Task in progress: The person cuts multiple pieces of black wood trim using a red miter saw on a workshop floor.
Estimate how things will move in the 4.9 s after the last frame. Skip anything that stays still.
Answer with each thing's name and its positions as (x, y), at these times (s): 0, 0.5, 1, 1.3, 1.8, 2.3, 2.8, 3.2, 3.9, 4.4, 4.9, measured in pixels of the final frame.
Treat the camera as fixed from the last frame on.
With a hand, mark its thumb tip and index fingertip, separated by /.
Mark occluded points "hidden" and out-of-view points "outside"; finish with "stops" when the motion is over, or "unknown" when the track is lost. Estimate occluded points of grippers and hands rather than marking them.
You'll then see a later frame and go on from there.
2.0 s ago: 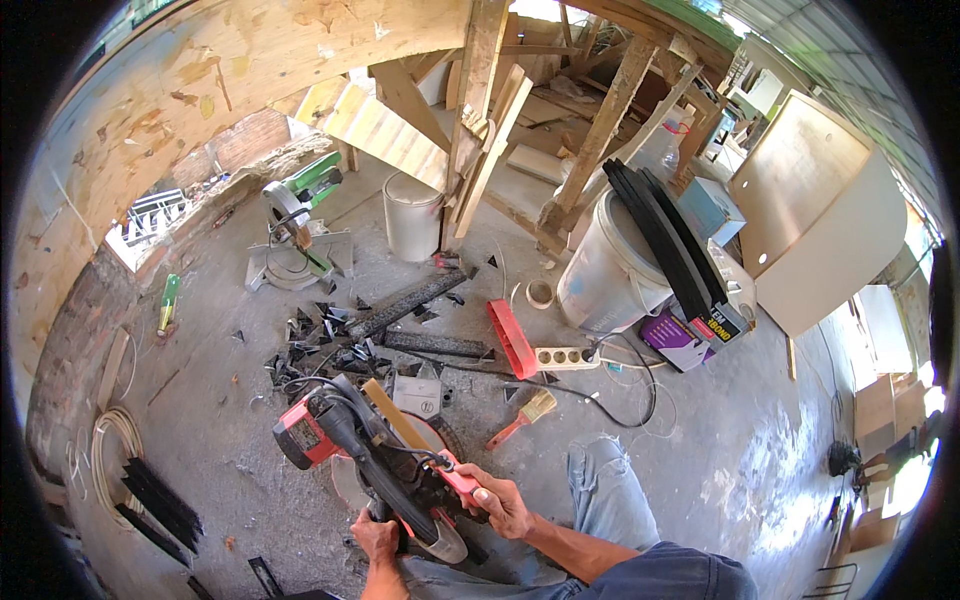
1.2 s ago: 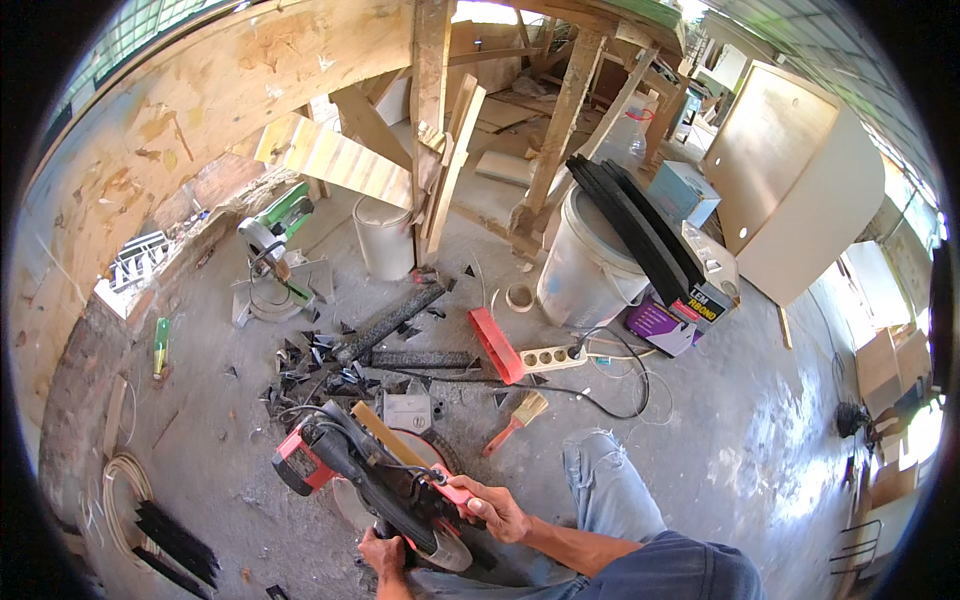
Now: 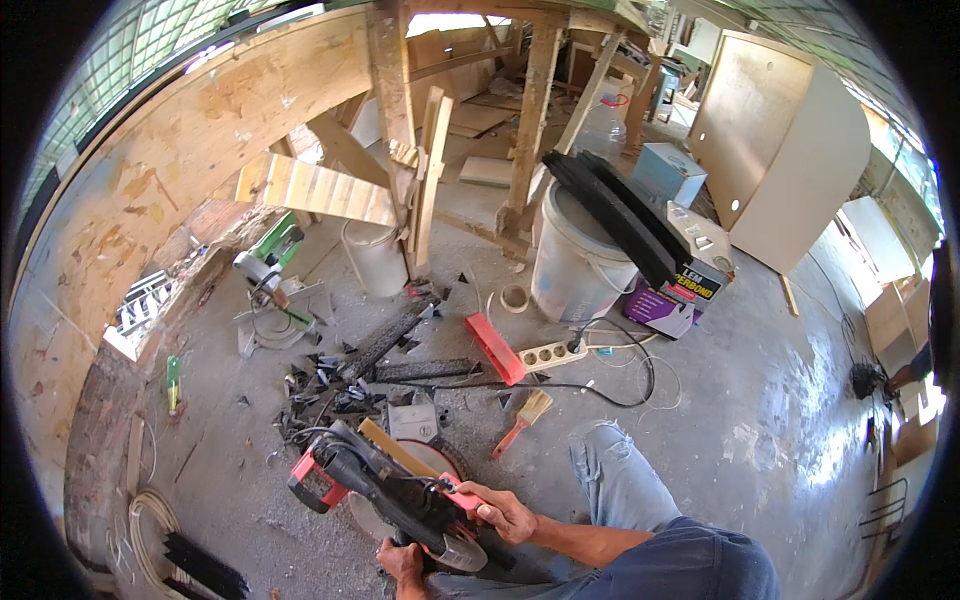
red miter saw: (387, 492) (386, 488) (398, 492) (395, 500) (402, 502) (402, 505) (392, 493) (378, 481) (382, 483) (382, 486) (378, 491)
black trim strip: (401, 538) (421, 557) (441, 574) (434, 587) (443, 590) (441, 585) outside outside hidden hidden hidden
left hand: (411, 544)/(400, 546) (404, 546)/(398, 540) (406, 531)/(395, 534) (401, 536)/(376, 542) (407, 557)/(381, 574) (420, 575)/(411, 589) outside outside unknown
right hand: (480, 507)/(459, 487) (474, 515)/(460, 487) (464, 518)/(453, 484) (460, 515)/(450, 481) (459, 513)/(450, 480) (453, 505)/(444, 466) (371, 443)/(375, 407) (344, 409)/(353, 385) (358, 408)/(373, 397) (362, 409)/(380, 399) (367, 414)/(388, 410)

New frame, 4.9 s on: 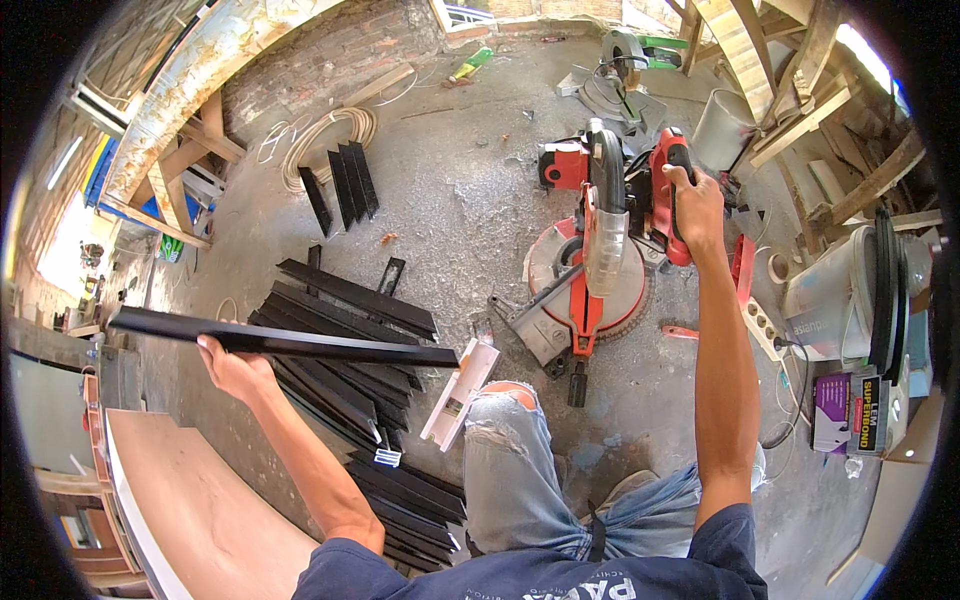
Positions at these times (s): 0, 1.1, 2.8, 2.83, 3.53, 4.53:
black trim strip: (278, 342) (336, 301) (381, 263) stops
black trim strip: hidden (301, 398) (301, 398) (301, 398) (304, 415) (277, 318)
left hand: (199, 336)/(206, 324) (353, 320)/(356, 324) (328, 427)/(330, 432) (327, 429)/(327, 434) (317, 422)/(319, 429) (249, 308)/(248, 289)

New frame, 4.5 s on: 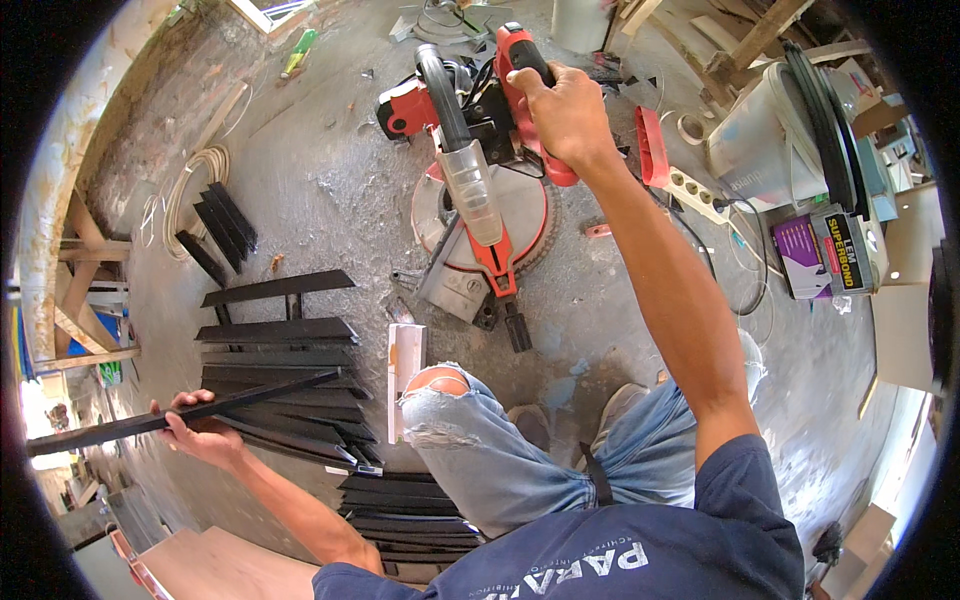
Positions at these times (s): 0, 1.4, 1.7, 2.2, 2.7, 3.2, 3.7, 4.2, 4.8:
red miter saw: (473, 157) (476, 144) (488, 169) (490, 178) (487, 188) (498, 184) (494, 176) (498, 156) (493, 136)
black trim strip: (192, 412) (439, 289) (431, 313) (427, 321) (426, 331) (415, 336) (423, 317) (425, 322) (422, 332)
left hand: (165, 417)/(159, 397) (425, 355)/(408, 338) (426, 351)/(409, 336) (424, 348)/(407, 338) (417, 301)/(393, 286) (444, 250)/(433, 231) (431, 251)/(425, 237) (425, 260)/(419, 245) (431, 266)/(419, 250)
right hand: (520, 78)/(536, 89) (490, 48)/(515, 70) (507, 116)/(527, 126) (533, 219)/(550, 183) (533, 234)/(548, 202) (530, 209)/(540, 187) (496, 96)/(510, 137) (490, 92)/(501, 125) (488, 106)/(507, 125)

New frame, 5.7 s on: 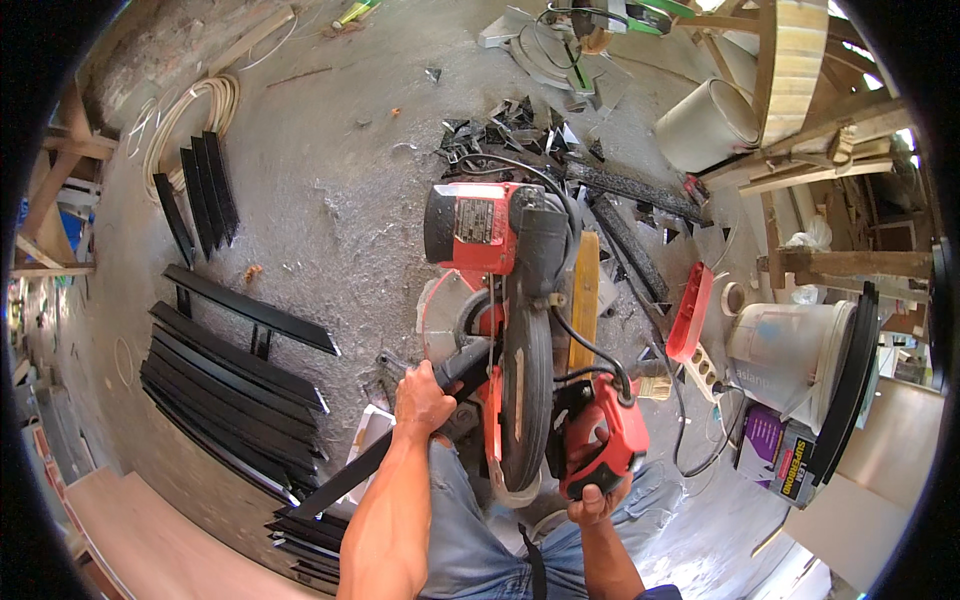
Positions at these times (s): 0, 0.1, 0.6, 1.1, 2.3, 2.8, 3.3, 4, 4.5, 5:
red miter saw: (522, 322) (519, 324) (519, 332) (515, 338) (511, 336) (618, 376) (600, 354) (611, 342) stops
black trim strip: (387, 441) (385, 442) (385, 442) (386, 442) (377, 446) (389, 432) (401, 418) stops
left hand: (455, 387)/(428, 376) (453, 390)/(425, 379) (449, 394)/(425, 379) (447, 397)/(424, 379) (442, 395)/(420, 385) (443, 363)/(429, 352) (434, 369)/(420, 358) (428, 377)/(412, 366) stops
right hand: (588, 489)/(600, 432) (584, 494)/(603, 438) (584, 505)/(594, 447) (581, 510)/(587, 460) (571, 508)/(580, 464) (656, 365)/(626, 348) (643, 307)/(605, 318) (645, 299)/(611, 321) stops

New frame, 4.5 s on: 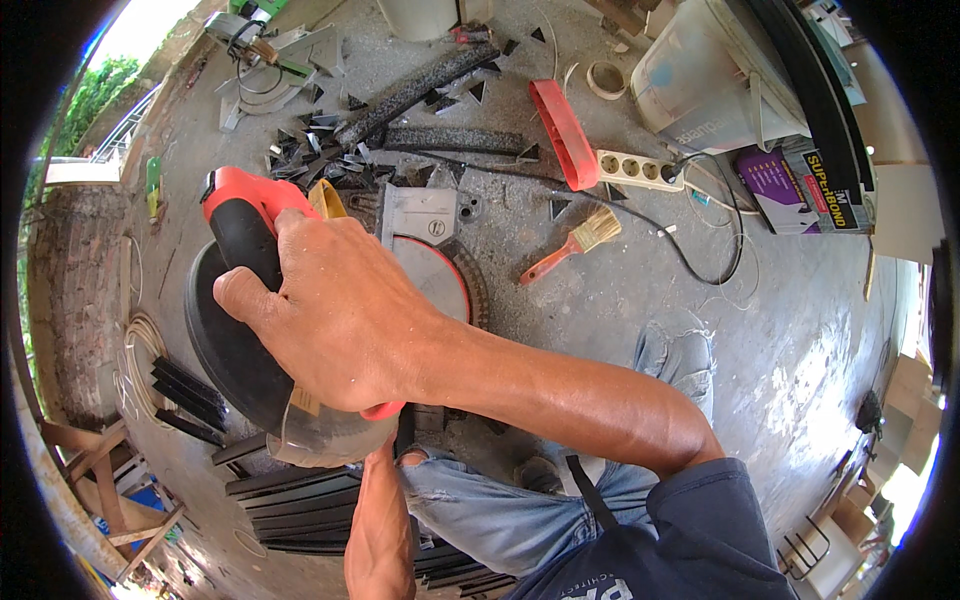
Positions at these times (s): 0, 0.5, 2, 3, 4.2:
red miter saw: (293, 322) (293, 324) (336, 330) (411, 301) (354, 321)
black trim strip: (405, 432) (407, 429) (399, 390) (406, 461) (405, 450)
left hand: (400, 387)/(386, 387) (401, 388)/(387, 387) (411, 383)/(398, 386) (417, 394)/(400, 391) (420, 383)/(400, 389)
right hand: (248, 284)/(306, 293) (248, 284)/(306, 296) (460, 419)/(452, 347) (558, 421)/(545, 370) (497, 400)/(469, 351)

